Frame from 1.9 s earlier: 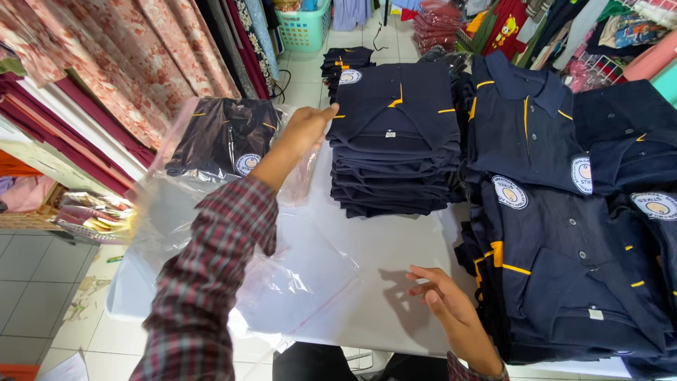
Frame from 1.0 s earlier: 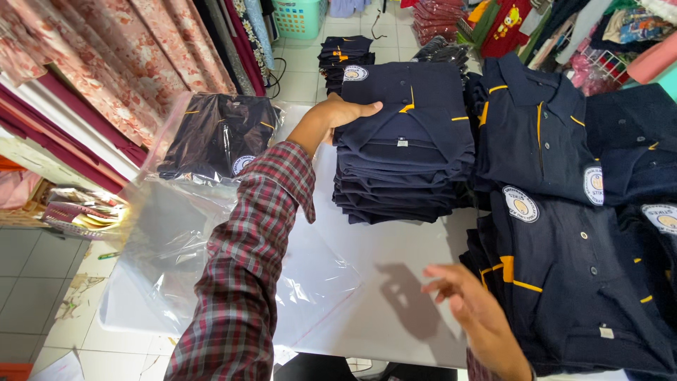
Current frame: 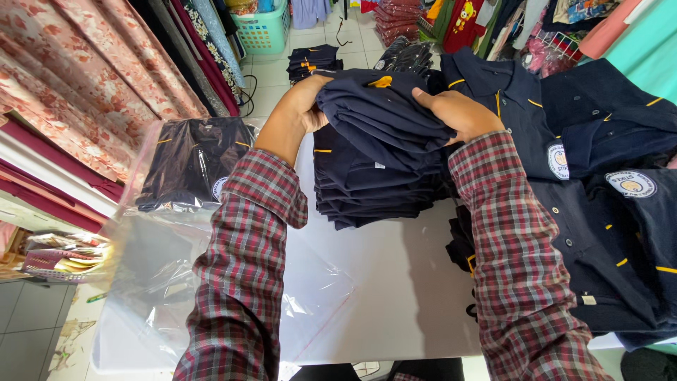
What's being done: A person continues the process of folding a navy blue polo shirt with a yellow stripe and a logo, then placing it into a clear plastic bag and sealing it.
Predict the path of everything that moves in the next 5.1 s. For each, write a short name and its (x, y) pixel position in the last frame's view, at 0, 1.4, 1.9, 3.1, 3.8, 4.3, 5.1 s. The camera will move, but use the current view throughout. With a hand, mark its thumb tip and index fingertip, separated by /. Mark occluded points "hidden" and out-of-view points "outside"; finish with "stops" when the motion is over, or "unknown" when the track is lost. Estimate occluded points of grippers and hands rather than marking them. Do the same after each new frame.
folded navy polo uniform with yellow trim and logo: (381, 108) (377, 110) (370, 113) (365, 291) (367, 283) (370, 275) (377, 280)
left hand: (349, 89)/(347, 92) (334, 104)/(335, 113) (329, 120)/(325, 120) (337, 312)/(320, 275) (344, 299)/(319, 270) (381, 311)/(346, 267) (345, 307)/(352, 291)
right hand: (404, 103)/(426, 107) (424, 78)/(417, 102) (407, 105)/(402, 115) (422, 285)/(403, 278) (390, 288)/(398, 255) (370, 280)/(387, 271) (359, 305)/(370, 269)

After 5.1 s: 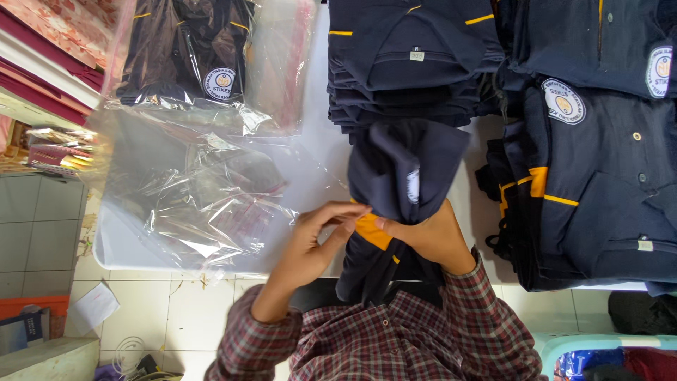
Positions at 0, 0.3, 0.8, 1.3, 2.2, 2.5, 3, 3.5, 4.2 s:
folded navy polo uniform with yellow trim and logo: (396, 201) (364, 190) (359, 210) (370, 160) (447, 190) (482, 199) (482, 222) (485, 226) (472, 221)
clear plastic bag: (301, 212) (301, 212) (301, 212) (301, 212) (301, 212) (301, 212) (271, 224) (245, 249) (189, 245)
left hand: (356, 229)/(366, 211) (348, 208)/(360, 207) (341, 249)/(333, 206) (348, 216)/(317, 188) (413, 308)/(397, 281) (310, 264)/(298, 245) (284, 215)/(290, 216) (192, 278)/(181, 285) (56, 283)/(60, 271)
right hand: (372, 226)/(387, 188) (363, 228)/(370, 168) (360, 240)/(351, 193) (384, 234)/(409, 206) (411, 216)/(434, 190) (461, 237)/(465, 220) (462, 255)/(488, 208) (465, 260)/(488, 219) (463, 251)/(485, 204)

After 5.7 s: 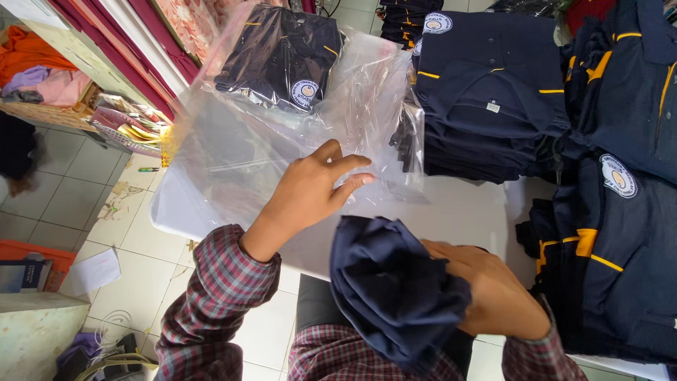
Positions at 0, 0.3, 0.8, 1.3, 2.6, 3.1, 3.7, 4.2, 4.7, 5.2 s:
folded navy polo uniform with yellow trim and logo: (400, 291) (381, 242) (381, 205) (388, 202) (339, 212) (330, 210) (357, 181) (355, 177) (361, 175) (355, 179)
clear plastic bag: (365, 143) (379, 139) (345, 136) (370, 132) (321, 158) (317, 177) (365, 181) (365, 192) (372, 190) (371, 185)
left hand: (369, 181)/(369, 170) (329, 188)/(341, 169) (376, 232)/(383, 210) (345, 230)/(327, 205) (314, 231)/(291, 180) (324, 236)/(339, 219) (328, 259)/(334, 235) (357, 277)/(378, 274) (360, 274)/(341, 251) (353, 251)/(359, 246)
right hand: (421, 310)/(412, 256) (399, 279)/(397, 231) (382, 247)/(398, 212) (381, 231)/(393, 221) (340, 235)/(351, 196) (337, 236)/(334, 197) (359, 207)/(382, 173) (340, 206)/(356, 167) (357, 195)/(385, 156) (361, 224)/(381, 157)

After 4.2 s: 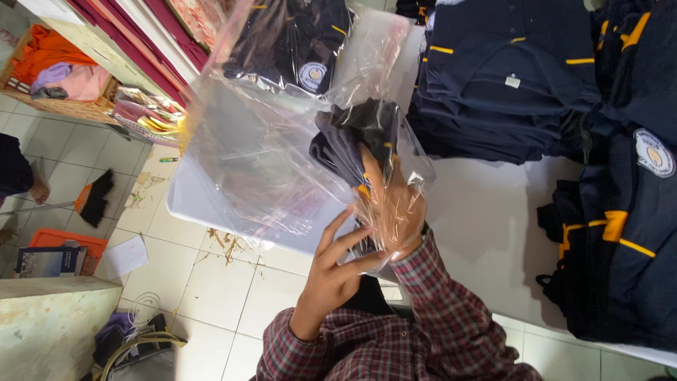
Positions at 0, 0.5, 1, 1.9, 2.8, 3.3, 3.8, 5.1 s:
folded navy polo uniform with yellow trim and logo: (362, 159) (368, 157) (364, 162) (361, 164) (364, 182) (390, 180) (404, 200) (413, 205)
clear plastic bag: (372, 175) (381, 172) (380, 167) (375, 180) (385, 204) (408, 197) (407, 205) (413, 210)
left hand: (365, 261)/(386, 258) (370, 258)/(351, 235) (360, 235)/(366, 230) (370, 264)/(383, 257) (352, 96)/(357, 111) (380, 82)/(383, 83) (377, 268)/(363, 237) (428, 311)/(428, 309)
right hand: (346, 189)/(362, 148) (366, 178)/(393, 137) (371, 208)/(391, 138) (370, 191)/(381, 157) (404, 244)/(385, 202) (422, 235)/(408, 193) (400, 240)/(411, 188) (437, 272)/(417, 238)

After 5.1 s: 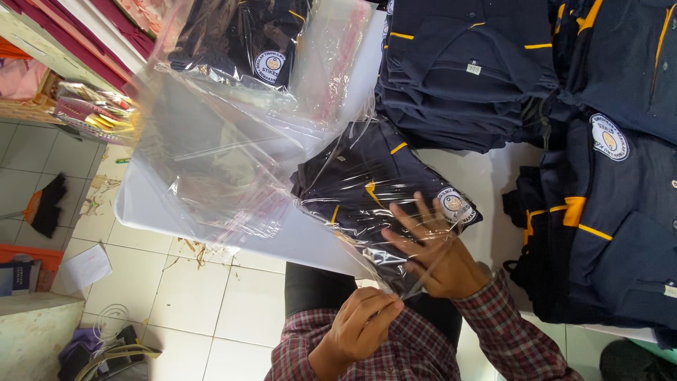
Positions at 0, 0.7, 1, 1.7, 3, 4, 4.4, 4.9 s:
folded navy polo uniform with yellow trim and logo: (379, 201) (372, 198) (367, 198) (360, 199) (362, 198) (357, 204) (353, 209) (345, 210)
clear plastic bag: (379, 206) (371, 205) (367, 205) (361, 205) (362, 204) (357, 209) (353, 212) (345, 213)
left hand: (397, 310)/(398, 308) (377, 309)/(361, 292) (349, 303)/(356, 298) (357, 308)/(360, 302) (375, 306)/(382, 308) (385, 342)/(373, 325) (362, 325)/(361, 261) (356, 320)/(359, 269)
right hand: (405, 268)/(384, 235) (353, 285)/(347, 233) (346, 285)/(333, 246) (345, 272)/(333, 249) (360, 210)/(378, 169) (407, 190)/(392, 178) (352, 174)/(348, 144) (339, 165)/(327, 140)

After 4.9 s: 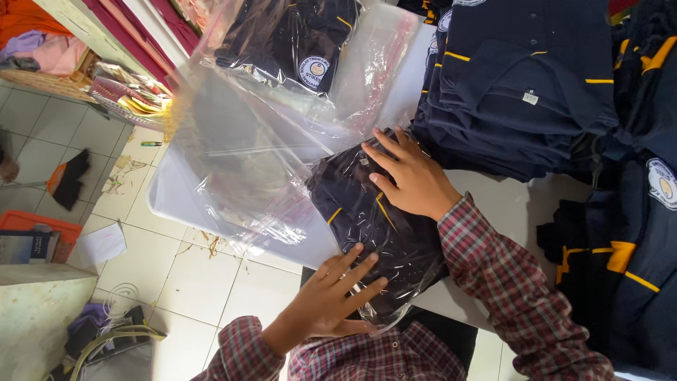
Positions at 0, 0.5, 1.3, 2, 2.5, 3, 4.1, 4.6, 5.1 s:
folded navy polo uniform with yellow trim and logo: (379, 224) (388, 222) (393, 217) (425, 214) (401, 192) (413, 190) (416, 183) (412, 177) (408, 185)
clear plastic bag: (379, 228) (384, 222) (389, 223) (416, 211) (395, 188) (413, 188) (421, 178) (418, 168) (418, 177)
left hand: (380, 337)/(389, 286) (378, 324)/(387, 280) (375, 285)/(389, 286) (335, 265)/(357, 226) (258, 170)/(285, 129) (334, 200)/(319, 167) (330, 180)/(320, 154) (324, 188)/(313, 135) (302, 148)/(302, 148)
right hand: (376, 178)/(367, 150) (402, 122)/(397, 134) (510, 208)/(487, 190) (483, 206)/(476, 178) (523, 165)/(510, 143) (538, 168)/(542, 156) (535, 166)/(543, 135) (545, 192)/(576, 105) (526, 164)/(521, 155)

